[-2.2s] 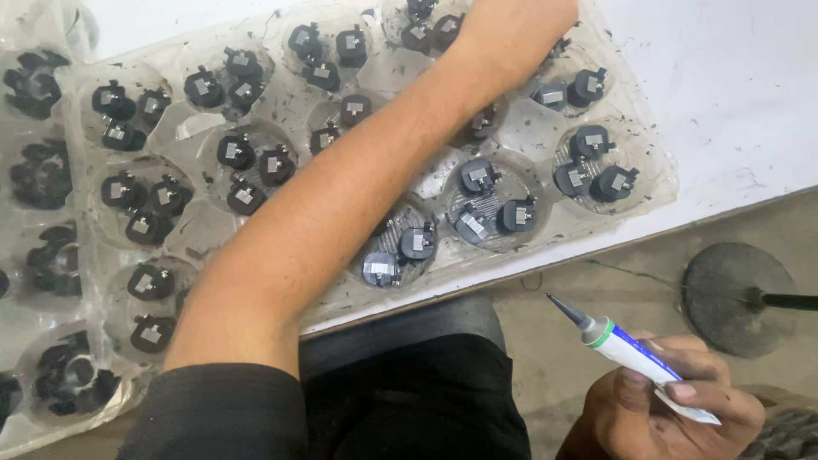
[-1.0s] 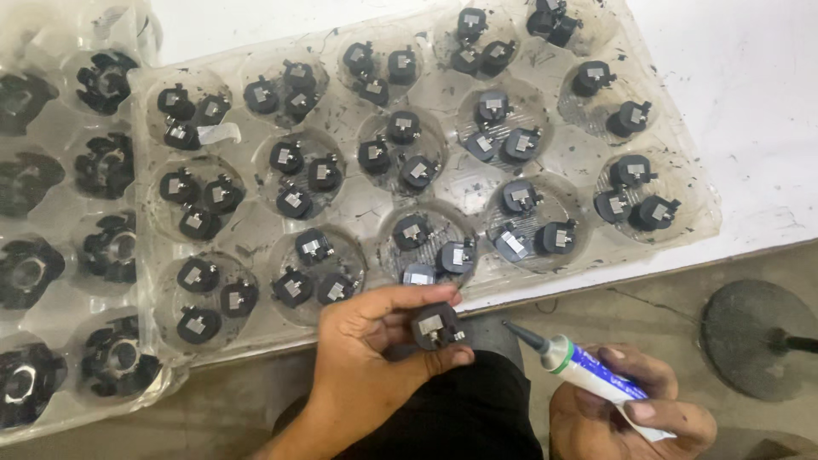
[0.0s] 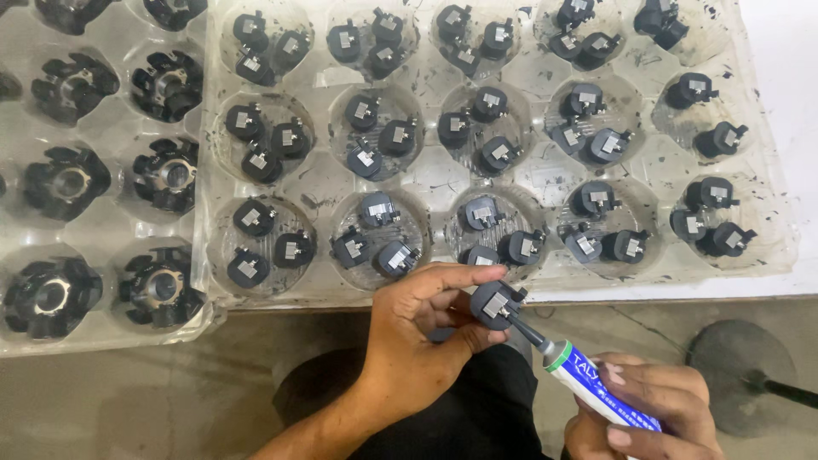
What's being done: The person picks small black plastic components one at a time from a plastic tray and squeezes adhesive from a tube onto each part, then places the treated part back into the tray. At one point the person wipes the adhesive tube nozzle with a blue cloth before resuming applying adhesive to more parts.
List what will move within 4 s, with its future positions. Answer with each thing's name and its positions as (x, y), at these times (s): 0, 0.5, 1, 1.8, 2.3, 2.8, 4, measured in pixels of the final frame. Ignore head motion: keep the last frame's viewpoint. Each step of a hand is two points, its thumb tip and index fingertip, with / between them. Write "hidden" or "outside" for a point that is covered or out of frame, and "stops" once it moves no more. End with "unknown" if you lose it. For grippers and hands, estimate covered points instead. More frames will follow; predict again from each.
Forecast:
blue and white adhesive tube: (592, 385) (594, 389) (603, 380) (602, 384) (711, 422) (716, 404) (682, 376)
small black plastic component: (493, 304) (491, 304) (504, 318) (515, 326) (571, 299) (701, 112) (675, 126)
small black plastic component: (670, 33) (670, 33) (670, 33) (670, 33) (670, 33) (670, 33) (690, 142)
left hand: (497, 332)/(500, 272) (496, 333)/(494, 273) (509, 345)/(507, 288) (508, 345)/(525, 307) (577, 331)/(579, 270) (703, 138)/(686, 89) (662, 177)/(692, 124)
right hand: (586, 417)/(617, 411) (600, 421)/(616, 415) (590, 384)/(636, 405) (590, 411)/(630, 409) (719, 402)/(773, 437) (719, 408)/(759, 443) (669, 397)/(706, 403)

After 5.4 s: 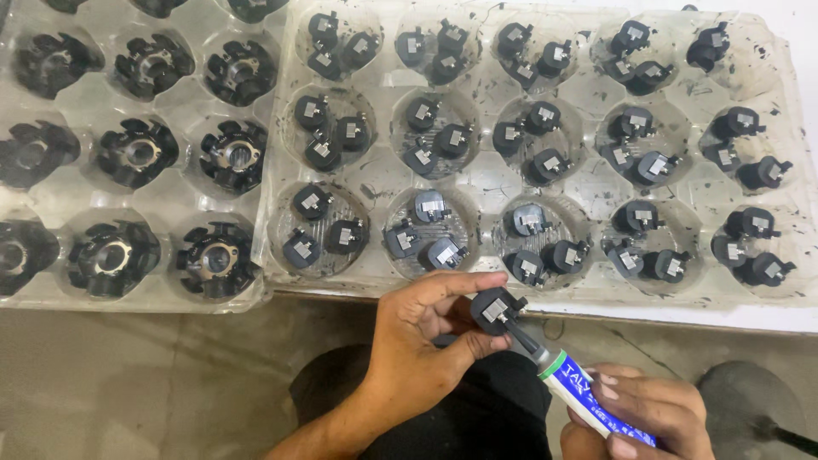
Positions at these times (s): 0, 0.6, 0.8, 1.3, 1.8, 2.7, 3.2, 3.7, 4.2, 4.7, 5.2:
blue and white adhesive tube: (580, 396) (583, 399) (584, 402) (595, 389) (593, 382) (701, 400) (668, 377) (646, 368) (662, 389) (604, 399) (599, 407)
small black plastic component: (493, 310) (491, 308) (493, 308) (510, 331) (506, 326) (722, 67) (726, 87) (732, 84) (740, 81) stops
small black plastic component: hidden hidden hidden hidden hidden hidden hidden hidden (709, 79) (520, 323) (527, 324)
left hand: (503, 339)/(502, 279) (501, 338)/(498, 277) (505, 338)/(501, 279) (512, 356)/(518, 304) (498, 340)/(518, 306) (713, 76)/(745, 42) (718, 81)/(741, 66) (725, 41)/(730, 41) (713, 121)/(724, 93) (540, 354)/(540, 291) (529, 343)/(534, 291)
right hand: (612, 430)/(614, 398) (616, 433)/(619, 402) (615, 433)/(620, 401) (587, 384)/(651, 398) (564, 385)/(640, 403) (701, 400)/(749, 426) (658, 381)/(706, 406) (646, 366)/(713, 388) (680, 400)/(702, 382) (616, 431)/(639, 424) (618, 459)/(624, 440)

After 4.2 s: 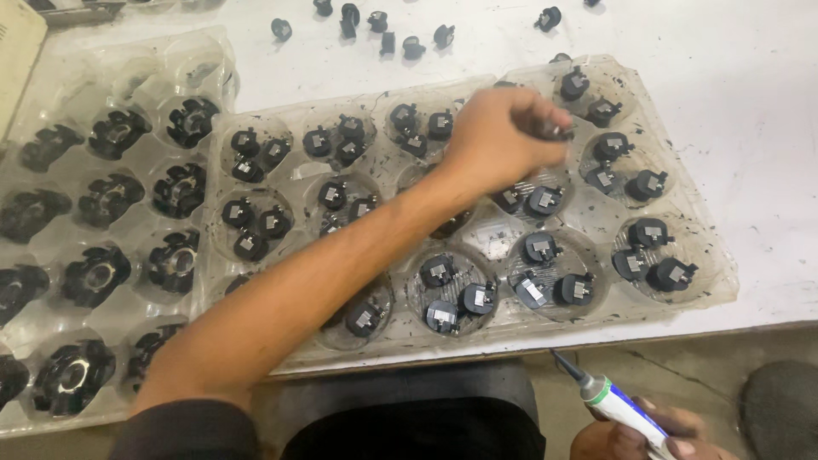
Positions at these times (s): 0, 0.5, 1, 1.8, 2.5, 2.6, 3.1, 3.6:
blue and white adhesive tube: (625, 413) (543, 436) (535, 446) (534, 445) (557, 451) (546, 450) (534, 446) (630, 450)
small black plastic component: (544, 125) (412, 375) (424, 374) (419, 368) (431, 384) (438, 395) (435, 392) (446, 371)
left hand: (560, 158)/(562, 133) (436, 403)/(425, 341) (432, 392)/(421, 342) (422, 396)/(417, 337) (428, 409)/(432, 355) (426, 414)/(440, 367) (417, 406)/(441, 369) (451, 396)/(450, 335)
right hand: (644, 421)/(661, 398) outside/(578, 457) outside outside/(565, 436) (566, 444)/(600, 430) outside/(571, 438) outside (598, 452)/(659, 458)

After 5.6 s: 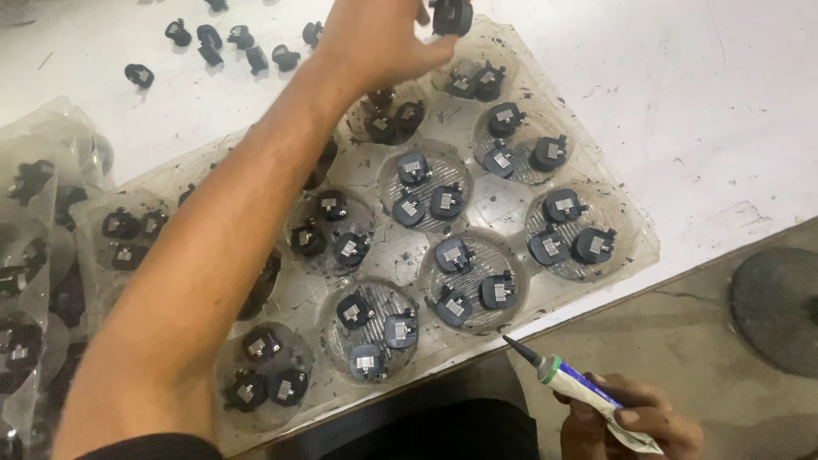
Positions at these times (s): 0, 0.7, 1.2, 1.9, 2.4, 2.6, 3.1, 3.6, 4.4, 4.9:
blue and white adhesive tube: (583, 390) (507, 399) (439, 459) outside outside outside outside outside (595, 436) (617, 421)
small black plastic component: (450, 15) (271, 439) outside (290, 455) (294, 448) (293, 448) outside outside (391, 115) (419, 91)
left hand: (442, 50)/(452, 8) outside/(269, 403) outside/(256, 445) outside/(270, 429) outside/(275, 422) outside/(275, 422) outside/(326, 435) outside/(325, 439) (382, 136)/(362, 113) unknown
right hand: (588, 396)/(626, 400) (563, 420)/(550, 393) outside outside outside outside outside outside (586, 446)/(629, 452) (605, 424)/(648, 441)

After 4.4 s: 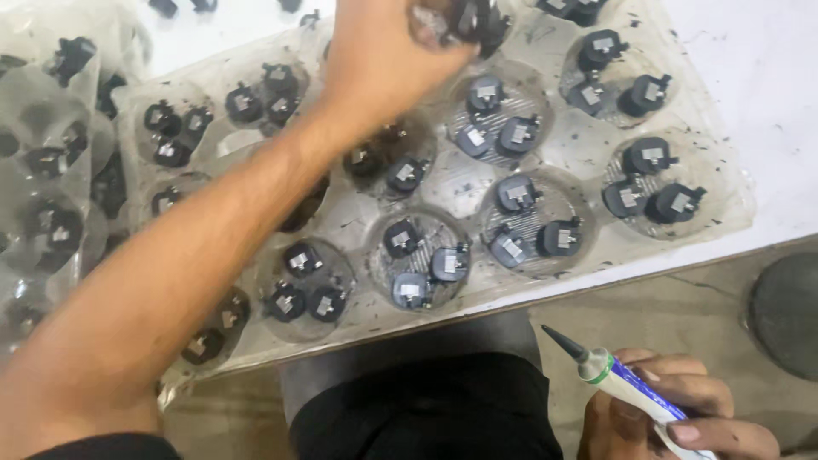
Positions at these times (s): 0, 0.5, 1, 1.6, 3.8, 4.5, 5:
blue and white adhesive tube: (635, 394) (660, 383) (743, 335) outside hidden hidden hidden
small black plastic component: (477, 23) outside outside hidden hidden hidden hidden
clear plastic tray of black components: (45, 166) (45, 166) (45, 166) outside (72, 238) (43, 173) (107, 121)
right hand: (623, 402)/(671, 413) (646, 385)/(692, 406) (744, 359)/(765, 338) outside unknown

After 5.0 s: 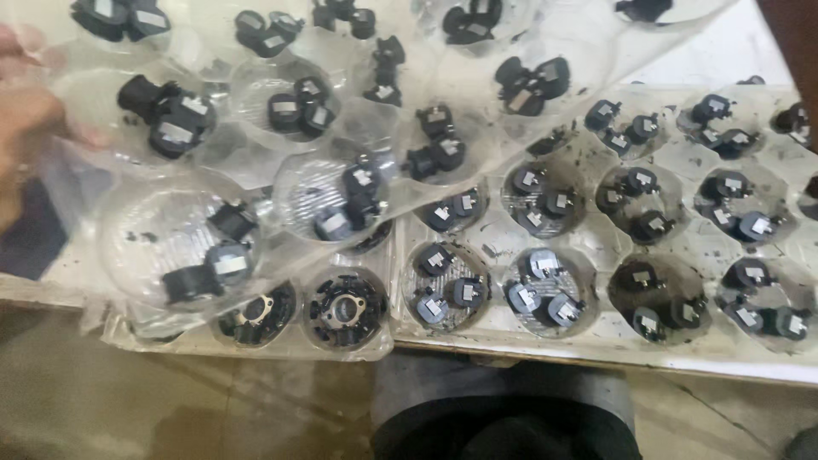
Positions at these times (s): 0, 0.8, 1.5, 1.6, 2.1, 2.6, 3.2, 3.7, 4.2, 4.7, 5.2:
blue and white adhesive tube: hidden hidden hidden hidden (306, 241) (144, 281) (219, 433) (340, 436) (389, 425) (408, 406) (423, 429)
clear plastic tray of black components: (345, 96) (589, 189) stops
blue cloth: (28, 243) (28, 243) (6, 223) outside (7, 215) (49, 301) (164, 396) (271, 450) outside (396, 444) (387, 415)
left hand: (104, 118)/(70, 46) (411, 195)/(394, 143) (43, 200)/(25, 179) (57, 196)/(35, 168) (37, 187)/(19, 170) (78, 313)/(62, 273) (204, 435)/(187, 416) outside outside/(323, 455) (385, 459)/(370, 436) (366, 430)/(365, 401)
right hand: (602, 120)/(613, 110) (664, 304)/(678, 299) (594, 243)/(611, 230) (566, 226)/(583, 209) (300, 285)/(325, 241) (139, 311)/(165, 271) outside/(232, 421) (374, 430)/(371, 418) (434, 408)/(416, 399) (429, 384)/(423, 383) (460, 458)/(448, 448)

